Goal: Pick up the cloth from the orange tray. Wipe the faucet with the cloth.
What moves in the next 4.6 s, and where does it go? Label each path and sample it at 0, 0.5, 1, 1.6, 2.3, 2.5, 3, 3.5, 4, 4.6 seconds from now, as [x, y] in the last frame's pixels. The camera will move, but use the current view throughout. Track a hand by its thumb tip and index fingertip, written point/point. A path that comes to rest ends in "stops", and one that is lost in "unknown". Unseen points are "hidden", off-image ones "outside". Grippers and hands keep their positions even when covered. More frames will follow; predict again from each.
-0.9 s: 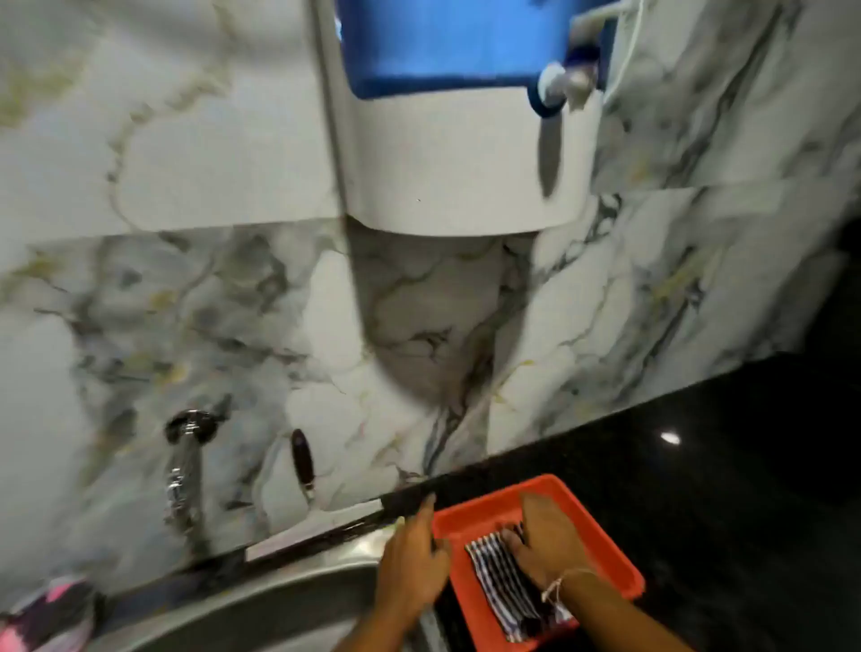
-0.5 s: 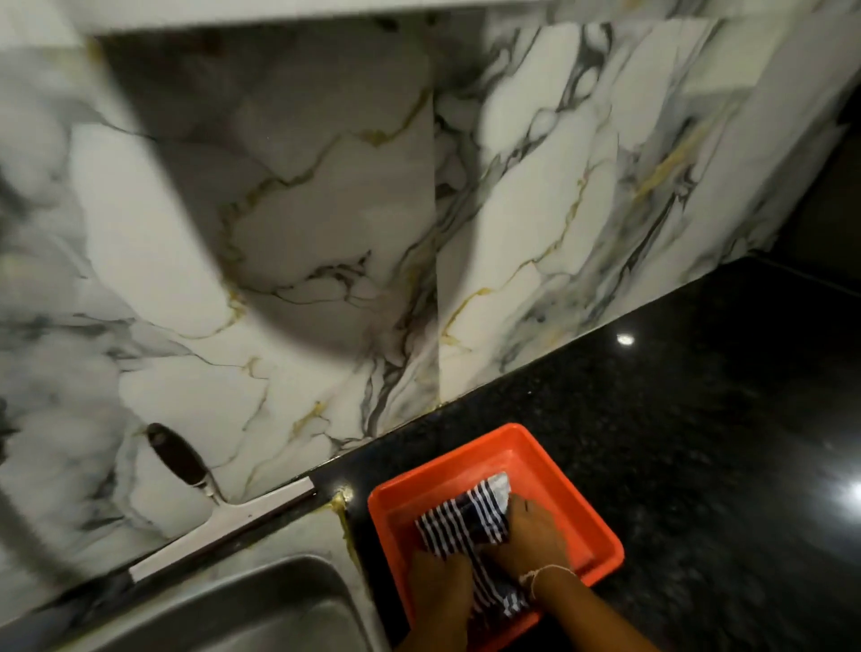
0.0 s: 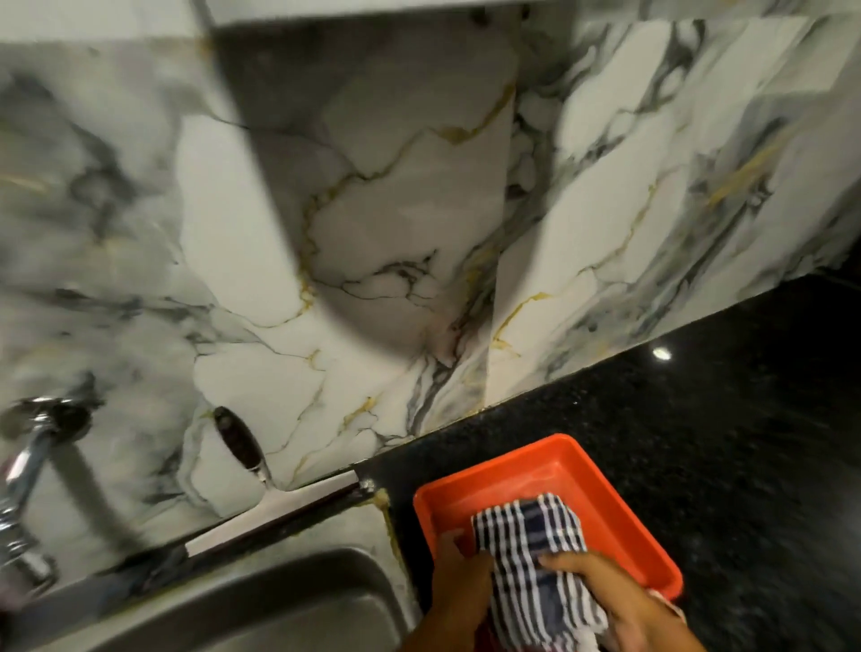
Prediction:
navy and white striped cloth: [535, 571] [57, 418] outside outside outside outside [28, 540] outside outside [39, 499]
left hand: [485, 558]/[459, 529] outside outside outside outside outside outside stops
right hand: [530, 576]/[516, 569] [72, 452]/[66, 455] [32, 437]/outside outside [7, 498]/outside [13, 471]/outside outside outside/[10, 480] [17, 489]/outside outside/[22, 600]

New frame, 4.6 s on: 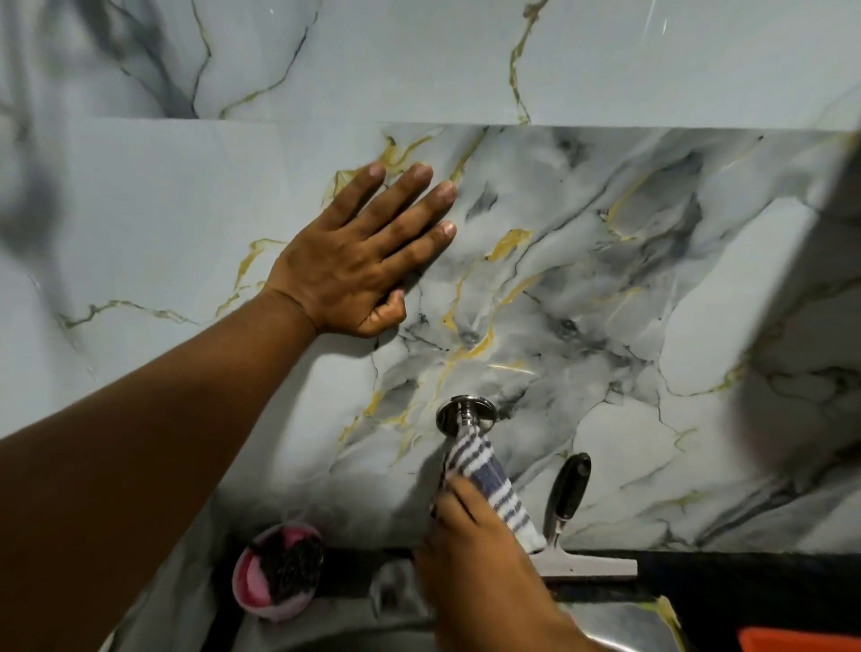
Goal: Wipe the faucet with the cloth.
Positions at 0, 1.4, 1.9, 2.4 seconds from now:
navy and white striped cloth: [482, 491] [450, 478] [461, 541] outside
left hand: [411, 272]/[452, 199] [413, 273]/[449, 200] [409, 279]/[436, 208] outside
right hand: [427, 562]/[446, 575] [479, 449]/[438, 453] [484, 526]/[459, 523] outside

